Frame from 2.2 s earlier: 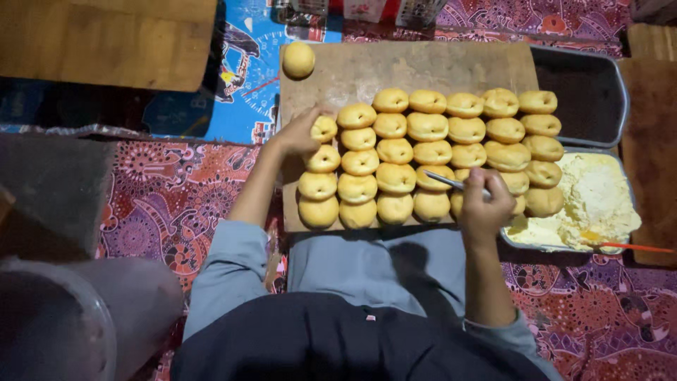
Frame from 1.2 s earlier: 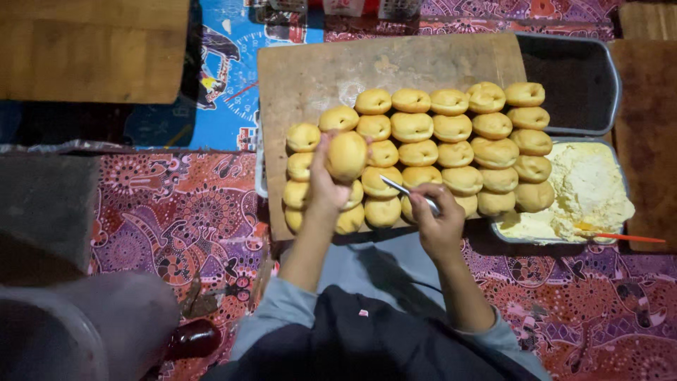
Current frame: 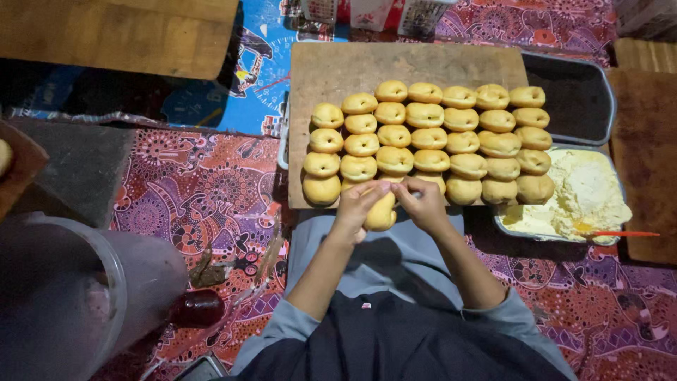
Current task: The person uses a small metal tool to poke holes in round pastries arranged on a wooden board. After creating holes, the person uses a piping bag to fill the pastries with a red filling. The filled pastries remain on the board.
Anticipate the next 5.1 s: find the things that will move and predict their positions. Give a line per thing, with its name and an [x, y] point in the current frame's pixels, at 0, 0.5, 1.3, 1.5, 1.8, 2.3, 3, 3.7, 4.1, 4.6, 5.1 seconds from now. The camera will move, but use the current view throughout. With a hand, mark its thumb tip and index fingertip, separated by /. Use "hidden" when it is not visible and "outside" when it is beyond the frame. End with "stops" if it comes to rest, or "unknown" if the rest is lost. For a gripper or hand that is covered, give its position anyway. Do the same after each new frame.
round golden pastry: [380, 210] [379, 188] [332, 96] [333, 97] [322, 106] stops
small metal poking tool: [411, 192] [444, 230] [480, 273] [474, 271] hidden hidden hidden hidden hidden hidden hidden
piping bag of red filling: [198, 308] [198, 308] [198, 308] [198, 308] [198, 308] [198, 308] [198, 308] [198, 308] [198, 308] [198, 308] [183, 313]
left hand: [383, 188]/[389, 187] [399, 209]/[379, 172] [333, 118]/[330, 82] [334, 127]/[333, 86] [319, 132]/[302, 99] [307, 129]/[293, 117] [333, 129]/[315, 92] [320, 126]/[307, 108] [264, 181]/[260, 175] [225, 298]/[226, 297] [202, 294]/[178, 323]
right hand: [394, 186]/[396, 194] [392, 170]/[398, 180] [486, 267]/[489, 271] [462, 272]/[481, 266] [463, 265]/[485, 256] [447, 249]/[464, 236] [445, 244]/[459, 232] [443, 243]/[457, 231] [441, 241]/[456, 226] [421, 244]/[445, 225] [417, 245]/[440, 225]

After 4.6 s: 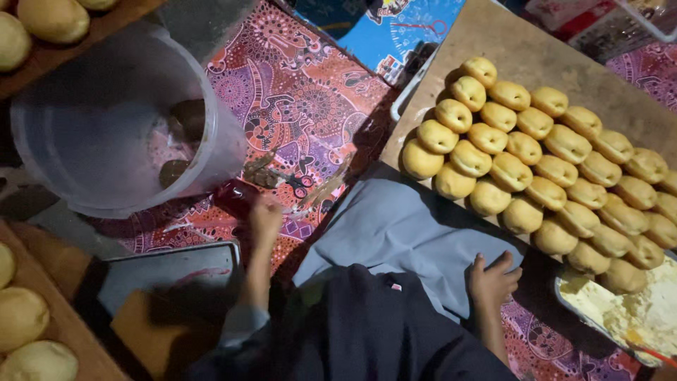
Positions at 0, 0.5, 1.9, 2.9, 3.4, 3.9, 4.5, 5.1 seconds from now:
piping bag of red filling: [235, 198] [230, 195] [474, 276] [407, 244] [399, 240] [395, 239] [397, 233] [396, 229]
left hand: [274, 203]/[275, 202] [253, 188]/[222, 201] [387, 200]/[394, 190] [404, 254]/[405, 225] [398, 247]/[399, 235] [394, 237]/[399, 232] [395, 231]/[400, 233] [396, 234]/[399, 225]
right hand: [478, 256]/[512, 252] [472, 255]/[505, 249] [493, 277]/[478, 244] [399, 232]/[404, 223] [402, 203]/[406, 198] [402, 197]/[405, 196] [405, 190]/[405, 187] [417, 184]/[411, 195]

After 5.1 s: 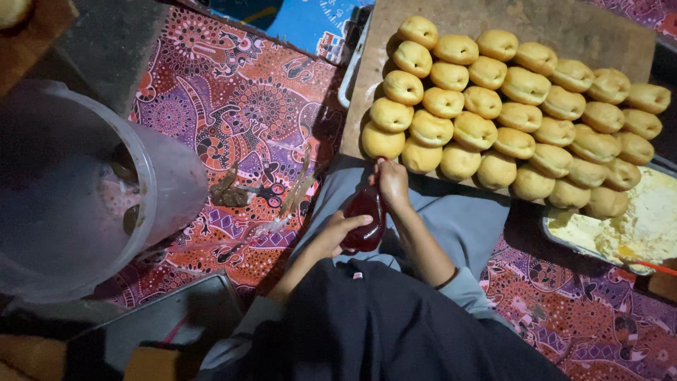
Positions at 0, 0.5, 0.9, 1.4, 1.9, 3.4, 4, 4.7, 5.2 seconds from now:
piping bag of red filling: [366, 214] [367, 215] [384, 222] [403, 193] [402, 189] [418, 180] [423, 156] [421, 153] [444, 150]
left hand: [368, 219]/[370, 206] [374, 233]/[365, 207] [395, 239]/[386, 211] [410, 207]/[409, 185] [408, 202]/[411, 186] [424, 192]/[425, 180] [434, 163]/[430, 144] [429, 156]/[429, 145] [449, 160]/[449, 148]
right hand: [382, 158]/[378, 172] [378, 164]/[378, 177] [376, 180]/[385, 174] [392, 140]/[405, 138] [394, 137]/[405, 142] [408, 127]/[421, 123] [407, 109]/[422, 112] [407, 94]/[414, 116] [424, 105]/[440, 104]

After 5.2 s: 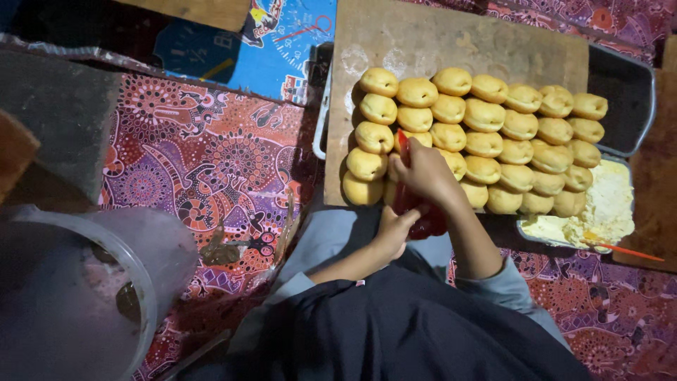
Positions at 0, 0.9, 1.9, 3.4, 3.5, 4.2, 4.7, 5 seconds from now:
piping bag of red filling: [418, 200] [414, 182] [420, 180] [419, 152] [419, 151] [436, 219] [424, 267] [423, 265]
left hand: [424, 209]/[422, 192] [422, 187]/[421, 174] [425, 188]/[423, 176] [427, 153]/[429, 151] [426, 153]/[428, 151] [442, 238]/[436, 219] [432, 285]/[425, 268] [431, 284]/[426, 265]
right hand: [393, 161]/[407, 155] [384, 140]/[400, 139] [391, 142]/[403, 138] [391, 98]/[402, 113] [392, 99]/[401, 111] [427, 180]/[438, 178] [423, 229]/[429, 228] [421, 226]/[424, 226]

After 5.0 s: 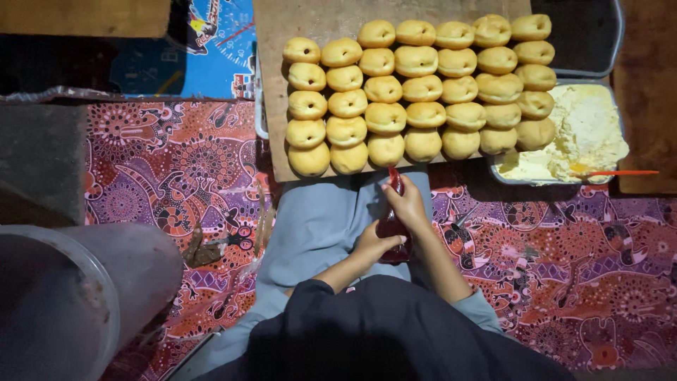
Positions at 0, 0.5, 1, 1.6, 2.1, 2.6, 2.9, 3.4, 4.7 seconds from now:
piping bag of red filling: [394, 223] [388, 218] [385, 213] [392, 218] [407, 200] [407, 185] [408, 183] [401, 179] [419, 185]
left hand: [403, 239]/[398, 224] [400, 234]/[394, 220] [394, 225]/[391, 211] [398, 232]/[393, 216] [417, 216]/[410, 200] [418, 197]/[413, 180] [417, 193]/[414, 178] [410, 185]/[405, 172] [430, 199]/[425, 183]
right hand: [384, 186]/[389, 186] [382, 179]/[388, 184] [387, 165]/[386, 179] [386, 180]/[390, 185] [395, 159]/[404, 155] [392, 141]/[402, 140] [393, 136]/[404, 141] [391, 126]/[394, 139] [401, 149]/[412, 141]

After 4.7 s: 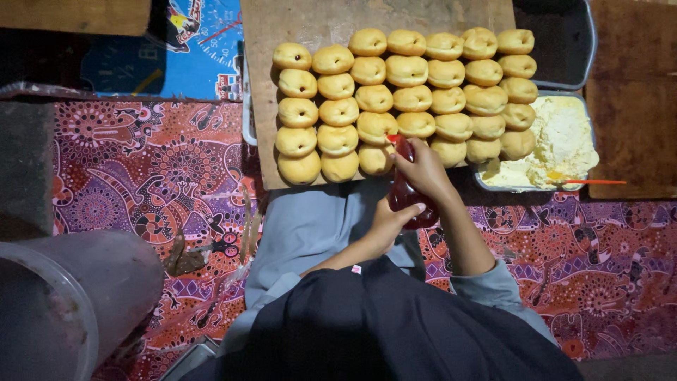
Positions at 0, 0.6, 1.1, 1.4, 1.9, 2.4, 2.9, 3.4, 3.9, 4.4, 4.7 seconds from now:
piping bag of red filling: [410, 193] [408, 191] [404, 189] [405, 191] [409, 196] [412, 194] [424, 170] [424, 163] [421, 163] [428, 160] [423, 140]
left hand: [421, 207]/[416, 191] [417, 200]/[413, 191] [411, 198]/[408, 187] [412, 201]/[409, 189] [413, 207]/[410, 196] [421, 208]/[415, 193] [436, 183]/[431, 168] [434, 172]/[429, 159] [428, 170]/[425, 159] [430, 172]/[426, 154] [431, 149]/[427, 139]
right hand: [393, 156]/[404, 147] [392, 145]/[395, 148] [393, 141]/[397, 154] [392, 142]/[399, 155] [390, 156]/[398, 162] [390, 155]/[398, 148] [396, 124]/[401, 119] [391, 120]/[399, 117] [389, 112]/[399, 124] [395, 125]/[410, 118] [389, 101]/[401, 94]

